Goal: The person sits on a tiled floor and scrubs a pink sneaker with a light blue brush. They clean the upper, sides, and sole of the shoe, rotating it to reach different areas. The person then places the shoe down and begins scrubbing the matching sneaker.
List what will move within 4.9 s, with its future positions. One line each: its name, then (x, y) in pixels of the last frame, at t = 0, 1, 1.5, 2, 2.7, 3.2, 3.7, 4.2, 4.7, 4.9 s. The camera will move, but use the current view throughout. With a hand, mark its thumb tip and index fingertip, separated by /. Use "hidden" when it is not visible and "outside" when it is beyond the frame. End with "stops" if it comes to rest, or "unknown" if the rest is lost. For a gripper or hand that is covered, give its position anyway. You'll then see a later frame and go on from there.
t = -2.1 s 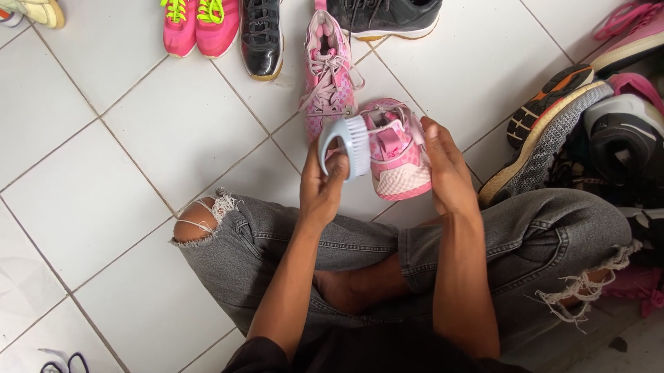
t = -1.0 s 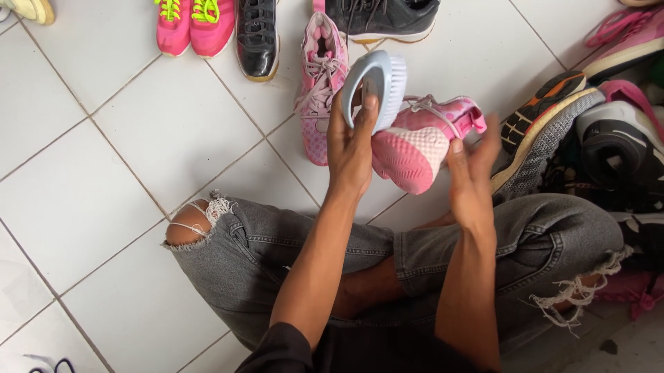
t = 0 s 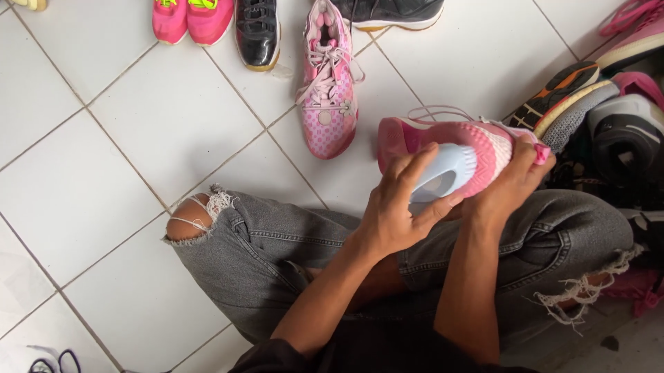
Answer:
light blue scrub brush: (443, 172) (447, 179) (388, 148) (400, 153) (418, 155) (415, 152) (408, 140) (428, 125) (398, 125) (411, 128)
pink patterned high-top sneaker: (462, 153) (445, 135) (456, 143) (457, 149) (461, 147) (460, 147) (456, 143) (451, 124) (447, 97) (448, 99)
left hand: (452, 198)/(431, 149) (457, 205)/(462, 166) (404, 153)/(373, 115) (409, 167)/(383, 118) (416, 172)/(400, 130) (422, 177)/(409, 123) (420, 164)/(405, 109) (438, 149)/(423, 90) (406, 145)/(390, 103) (416, 145)/(405, 107)
right hand: (523, 142)/(521, 144) (505, 117)/(511, 128) (515, 119)/(521, 123) (511, 124)/(529, 117) (511, 125)/(527, 115) (507, 119)/(517, 108) (509, 115)/(504, 109) (480, 75)/(483, 76) (491, 36)/(486, 33) (490, 43)/(489, 39)

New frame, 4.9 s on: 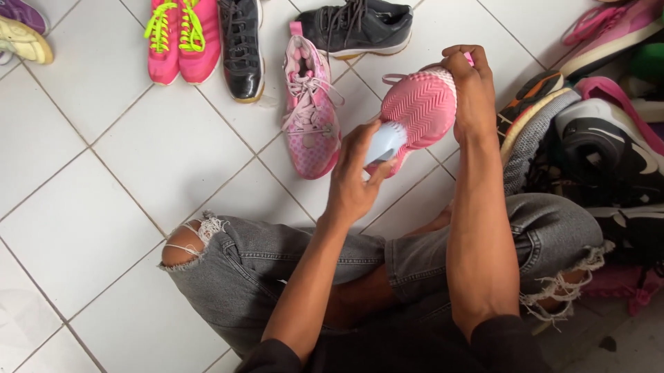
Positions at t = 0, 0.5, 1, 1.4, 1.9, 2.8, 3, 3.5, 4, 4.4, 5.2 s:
light blue scrub brush: (385, 143) (359, 148) (379, 155) (360, 140) (382, 159) (360, 166) (375, 163) (349, 152) (342, 154) (357, 149) (339, 159)
pink patterned high-top sneaker: (417, 114) (417, 116) (413, 117) (410, 118) (410, 110) (422, 111) (422, 113) (427, 118) (427, 128) (424, 147) (418, 146)
left hand: (392, 159)/(376, 124) (368, 164)/(348, 130) (395, 165)/(367, 130) (371, 140)/(338, 115) (395, 173)/(374, 137) (370, 178)/(356, 149) (385, 177)/(372, 146) (358, 154)/(330, 136) (354, 162)/(324, 138) (368, 159)/(341, 128) (347, 158)/(319, 140)
right hand: (448, 62)/(448, 58) (456, 62)/(439, 69) (447, 64)/(445, 56) (445, 65)/(449, 58) (454, 63)/(454, 63) (482, 64)/(486, 86) (478, 69)/(473, 82) (490, 74)/(494, 96) (488, 87)/(482, 87) (489, 111)/(462, 108) (475, 111)/(456, 106)

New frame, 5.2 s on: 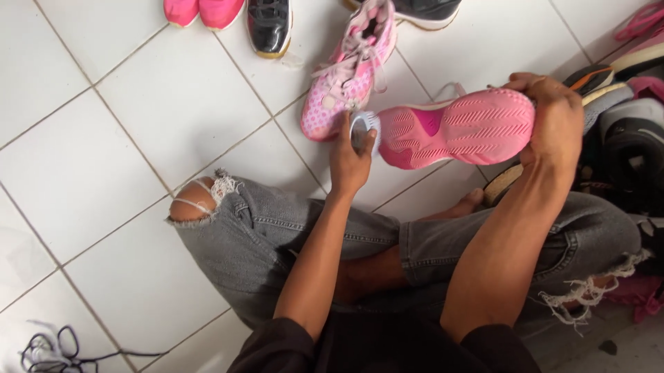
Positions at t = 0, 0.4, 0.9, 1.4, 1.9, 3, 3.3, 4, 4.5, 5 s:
light blue scrub brush: (364, 133) (370, 140) (409, 146) (406, 153) (367, 152) (353, 109) (373, 112) (437, 157) (392, 121) (407, 123)
pink patterned high-top sneaker: (458, 127) (459, 126) (463, 119) (463, 117) (450, 147) (397, 140) (416, 142) (425, 116) (434, 141) (439, 148)
left hand: (373, 133)/(345, 110) (378, 141)/(356, 117) (417, 157)/(401, 124) (417, 163)/(401, 131) (341, 134)/(362, 128) (326, 81)/(357, 76) (358, 85)/(378, 74) (466, 179)/(439, 113) (412, 126)/(382, 83) (429, 136)/(399, 86)
right hand: (529, 96)/(509, 88) (535, 93)/(519, 85) (542, 86)/(519, 78) (545, 86)/(519, 82) (510, 86)/(500, 116) (402, 179)/(431, 124) (392, 193)/(438, 89) (418, 188)/(440, 98) (411, 187)/(440, 104) (415, 187)/(440, 104)

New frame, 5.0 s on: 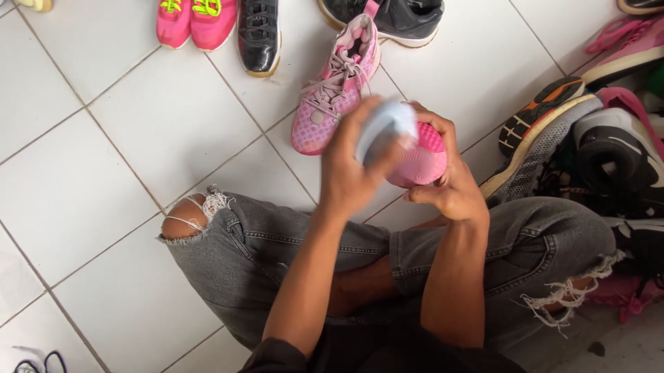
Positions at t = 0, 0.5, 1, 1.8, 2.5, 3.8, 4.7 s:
light blue scrub brush: (386, 132) (398, 158) (382, 144) (399, 159) (385, 164) (371, 167) (369, 155)
pink patterned high-top sneaker: (419, 155) (420, 138) (417, 141) (413, 139) (413, 143) (413, 138) (416, 138)
left hand: (407, 143)/(378, 98) (418, 173)/(389, 126) (398, 151)/(371, 111) (422, 179)/(395, 123) (398, 169)/(372, 125) (380, 165)/(355, 140) (374, 149)/(351, 127)
right hand: (399, 193)/(417, 114) (408, 187)/(428, 105) (410, 185)/(426, 103) (406, 188)/(416, 109) (410, 191)/(421, 109) (416, 188)/(428, 99) (424, 188)/(431, 98)

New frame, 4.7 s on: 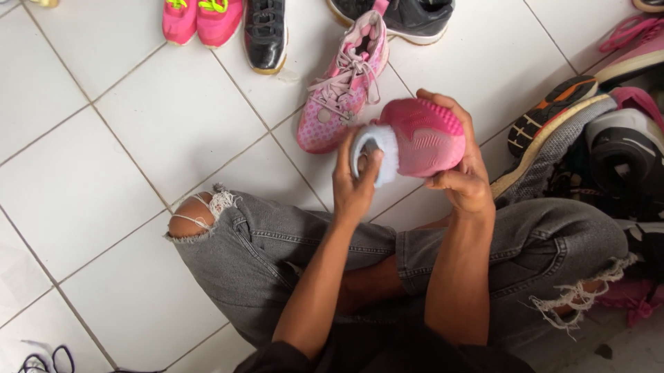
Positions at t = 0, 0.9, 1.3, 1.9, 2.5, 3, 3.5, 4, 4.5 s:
light blue scrub brush: (373, 154) (361, 139) (357, 138) (346, 147) (376, 161) (362, 137) (384, 138) (375, 156) (397, 164)
pink patterned high-top sneaker: (422, 138) (416, 143) (415, 147) (408, 152) (410, 147) (401, 143) (389, 117) (403, 126) (414, 111)
left hand: (379, 148)/(355, 126) (366, 127)/(357, 120) (369, 128)/(348, 105) (361, 139)/(348, 112) (401, 179)/(381, 123) (388, 149)/(356, 94) (404, 154)/(384, 98) (387, 179)/(359, 127) (405, 184)/(388, 146)
right hand: (430, 189)/(438, 97) (427, 193)/(429, 103) (419, 195)/(421, 110) (433, 199)/(413, 122) (438, 191)/(408, 133) (414, 177)/(405, 115) (396, 158)/(408, 104) (416, 147)/(429, 89) (427, 132)/(446, 88)

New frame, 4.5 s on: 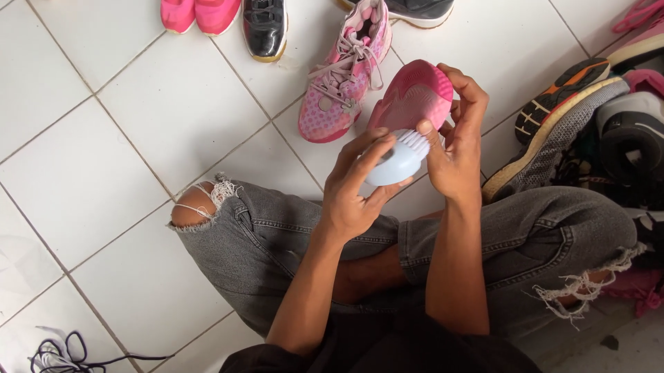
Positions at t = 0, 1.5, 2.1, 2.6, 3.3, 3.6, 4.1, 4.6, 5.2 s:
light blue scrub brush: (397, 157) (372, 129) (395, 124) (401, 152) (401, 160) (400, 153) (379, 150) (370, 146) (371, 119)
pink patterned high-top sneaker: (413, 104) (408, 113) (409, 105) (404, 110) (422, 105) (424, 105) (430, 105) (448, 113) (451, 108)
left hand: (406, 177)/(388, 139) (386, 145)/(358, 107) (410, 146)/(377, 98) (410, 168)/(391, 131) (413, 169)/(396, 138) (413, 166)/(391, 134) (393, 156)/(366, 131) (384, 153)/(357, 129) (380, 129)/(357, 102)
right hand: (425, 125)/(445, 80) (444, 111)/(448, 107) (434, 114)/(428, 88) (459, 109)/(439, 76) (490, 105)/(468, 73) (493, 106)/(472, 79) (507, 98)/(471, 86) (538, 106)/(512, 98) (536, 108)/(519, 100)

